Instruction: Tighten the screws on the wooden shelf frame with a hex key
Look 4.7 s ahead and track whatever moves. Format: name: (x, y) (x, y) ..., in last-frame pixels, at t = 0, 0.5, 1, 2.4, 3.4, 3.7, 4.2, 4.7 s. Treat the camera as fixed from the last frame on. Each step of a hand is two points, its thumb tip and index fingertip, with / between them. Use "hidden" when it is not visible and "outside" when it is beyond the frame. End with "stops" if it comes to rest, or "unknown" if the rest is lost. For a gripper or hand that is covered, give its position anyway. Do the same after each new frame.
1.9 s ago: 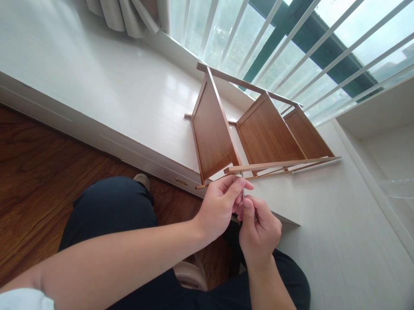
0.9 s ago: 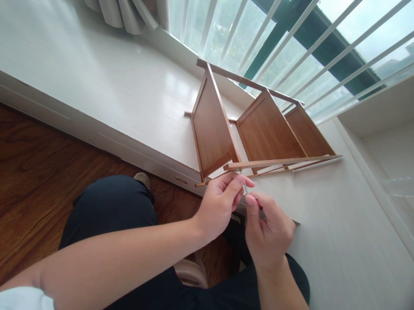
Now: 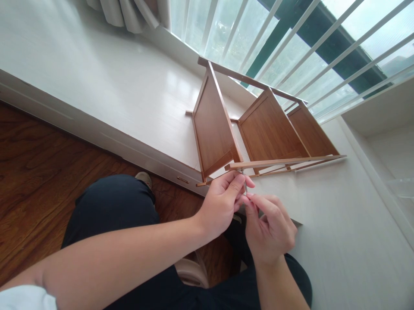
right hand: (245, 199)/(246, 196) (252, 195)/(245, 202) (253, 192)/(241, 205) (250, 198)/(242, 203) (255, 195)/(240, 205) (255, 196)/(240, 204) (252, 200)/(244, 203) (253, 199)/(244, 201)

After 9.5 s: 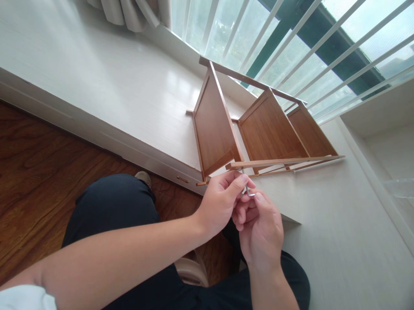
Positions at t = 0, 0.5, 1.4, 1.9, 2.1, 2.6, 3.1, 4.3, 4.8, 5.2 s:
left hand: (252, 175)/(253, 189) (250, 175)/(253, 190) (249, 174)/(255, 190) (248, 174)/(257, 190) (246, 173)/(254, 189) (248, 174)/(253, 189) (249, 175)/(251, 190) (246, 173)/(251, 188) stops
right hand: (257, 191)/(242, 199) (257, 194)/(241, 201) (254, 200)/(246, 201) (246, 199)/(244, 203) (244, 200)/(244, 202) (253, 197)/(244, 200) (255, 193)/(243, 193) (245, 198)/(242, 205) (249, 197)/(243, 202) (253, 193)/(242, 202)

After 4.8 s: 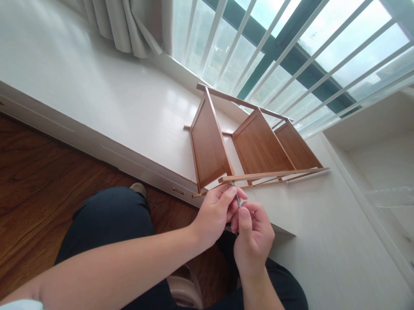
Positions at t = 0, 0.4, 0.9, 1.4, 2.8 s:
right hand: (241, 209)/(236, 214) (245, 206)/(235, 215) (247, 205)/(237, 216) (248, 202)/(232, 210) (243, 209)/(236, 213)

